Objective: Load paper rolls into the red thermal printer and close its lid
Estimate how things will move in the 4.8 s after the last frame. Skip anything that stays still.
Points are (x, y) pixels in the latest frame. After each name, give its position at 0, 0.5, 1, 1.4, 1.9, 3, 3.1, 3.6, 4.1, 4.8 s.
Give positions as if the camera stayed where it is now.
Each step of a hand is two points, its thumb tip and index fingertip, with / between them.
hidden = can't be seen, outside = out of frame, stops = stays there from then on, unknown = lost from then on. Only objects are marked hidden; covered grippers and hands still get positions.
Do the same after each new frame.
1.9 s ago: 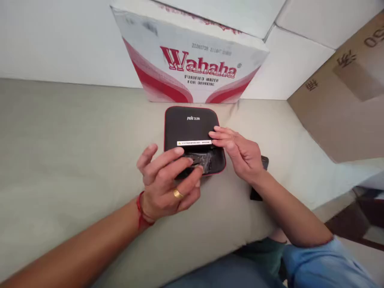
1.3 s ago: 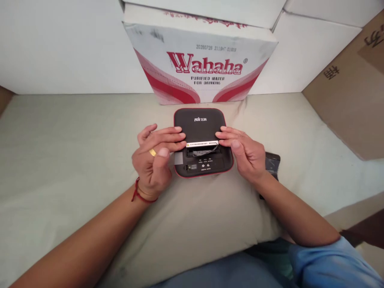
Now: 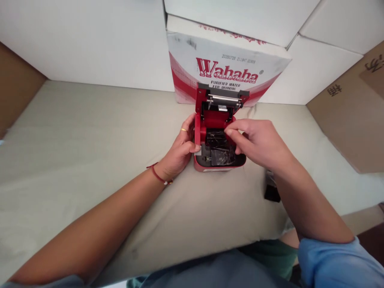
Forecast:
black paper roll with white core: (215, 136) (216, 136) (265, 166) (249, 177) stops
black paper roll with white core: (272, 185) (272, 185) (272, 185) (272, 185) (275, 161) (216, 132) stops
left hand: (202, 149)/(200, 113) (201, 147)/(200, 113) (202, 148)/(201, 113) (200, 148)/(200, 113) (201, 143)/(200, 113) (201, 141)/(200, 112) (201, 140)/(200, 112) (201, 141)/(201, 112) (198, 137)/(195, 113) (211, 168)/(225, 165)
right hand: (226, 130)/(223, 139) (220, 138)/(214, 134) (265, 175)/(254, 165) (286, 152)/(282, 153) (274, 162)/(269, 157) (223, 134)/(218, 128) (221, 133)/(214, 126) (217, 128)/(211, 127) (226, 175)/(212, 158) (253, 103)/(251, 81)

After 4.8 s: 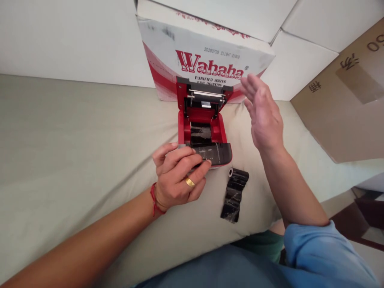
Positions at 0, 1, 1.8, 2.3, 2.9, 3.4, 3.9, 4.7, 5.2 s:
black and red thermal printer lid: (203, 94) (203, 121) (204, 92) stops
black paper roll with white core: (239, 176) (239, 176) (239, 176) (239, 176) (239, 176) (239, 176) (239, 176) (246, 177) (207, 128)
black paper roll with white core: (201, 130) (201, 130) (201, 130) (201, 130) (201, 128) (210, 128) (257, 161) (264, 164) (264, 164)
left hand: (199, 169)/(212, 166) (179, 137)/(169, 106) (184, 151)/(182, 109) (186, 152)/(176, 104) (186, 151)/(183, 108) (186, 150)/(183, 109) stops
right hand: (238, 101)/(235, 77) (226, 146)/(210, 140) (220, 177)/(206, 163) (217, 178)/(202, 169) (207, 128)/(204, 127) (209, 134)/(208, 126) (256, 162)/(257, 158) (246, 184)/(237, 174) (211, 132)/(205, 123)

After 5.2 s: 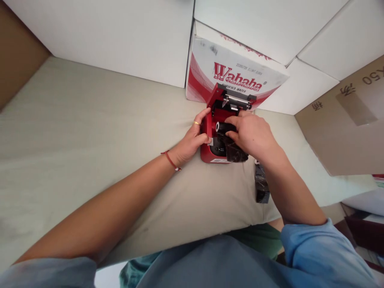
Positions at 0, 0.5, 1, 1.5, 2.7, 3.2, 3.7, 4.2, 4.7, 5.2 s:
black and red thermal printer lid: (233, 98) (233, 98) (233, 98) (233, 98) (230, 121) (234, 102) stops
black paper roll with white core: (226, 128) (222, 131) (223, 130) (223, 130) (223, 130) (223, 130) (223, 130) (223, 130) (218, 132) (283, 183)
left hand: (212, 141)/(211, 109) (213, 140)/(210, 109) (211, 137)/(208, 111) (223, 157)/(235, 155) (208, 136)/(203, 100) (211, 138)/(213, 109) (212, 147)/(209, 106) (210, 145)/(209, 106) stops
right hand: (229, 132)/(224, 124) (222, 129)/(218, 125) (230, 171)/(227, 147) (260, 142)/(245, 126) (245, 143)/(230, 137) (240, 164)/(235, 143) (238, 166)/(225, 156) (244, 129)/(233, 137) (226, 133)/(220, 131) (289, 193)/(262, 179)

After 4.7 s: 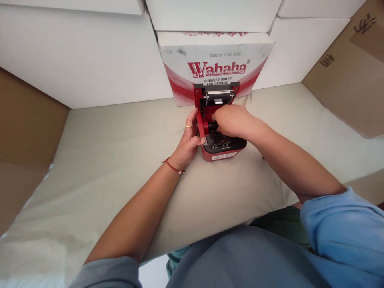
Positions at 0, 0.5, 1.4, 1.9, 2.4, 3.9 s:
black paper roll with white core: (215, 127) (280, 164) (236, 172) stops
black paper roll with white core: (276, 143) (276, 143) (270, 147) (227, 122) (214, 120) (215, 125)
left hand: (205, 143)/(198, 107) (203, 143)/(197, 108) (203, 142)/(197, 108) (205, 143)/(198, 107) (205, 143)/(199, 107) (218, 154)/(232, 147)
right hand: (222, 126)/(216, 126) (285, 174)/(259, 165) (268, 149)/(261, 144) (228, 129)/(220, 124) (217, 118)/(213, 123) (246, 125)/(232, 110)

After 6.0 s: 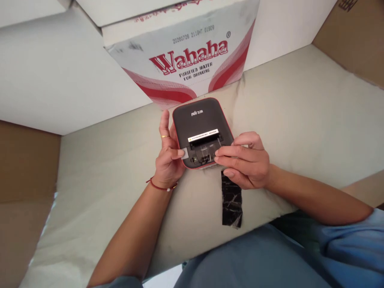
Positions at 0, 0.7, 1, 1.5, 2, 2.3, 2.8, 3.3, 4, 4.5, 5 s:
black paper roll with white core: (231, 188) (231, 188) (231, 188) (231, 188) (231, 188) (231, 188) (232, 179) (200, 125) stops
black paper roll with white core: (200, 129) (200, 129) (199, 127) (200, 122) (267, 147) (259, 151) (253, 157) stops
left hand: (187, 155)/(169, 111) (188, 154)/(175, 113) (188, 154)/(177, 112) (187, 152)/(177, 112) (187, 151)/(177, 111) (187, 150)/(176, 112) (187, 148)/(176, 111) (188, 148)/(176, 111) (189, 147)/(178, 110) (192, 159)/(184, 144) (213, 163)/(228, 153)
right hand: (223, 173)/(210, 167) (199, 119)/(206, 127) (195, 121)/(198, 121) (206, 126)/(202, 120) (264, 149)/(266, 141) (261, 150)/(255, 148) (235, 183)/(229, 174) (209, 127)/(200, 121) (198, 157)/(191, 152) (224, 170)/(203, 162) (211, 51)/(202, 55)

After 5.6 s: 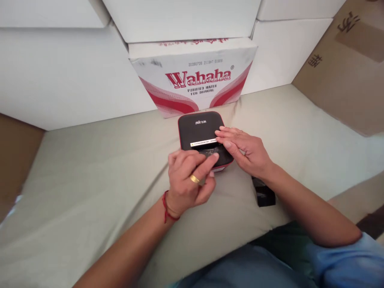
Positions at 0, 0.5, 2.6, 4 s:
black and red thermal printer lid: (202, 128) (202, 126) (196, 106) (196, 106)
black paper roll with white core: (263, 190) (263, 190) (263, 190) (244, 161)
left hand: (206, 168)/(219, 156) (189, 144)/(174, 116) (187, 158)/(180, 123) (188, 158)/(180, 123)

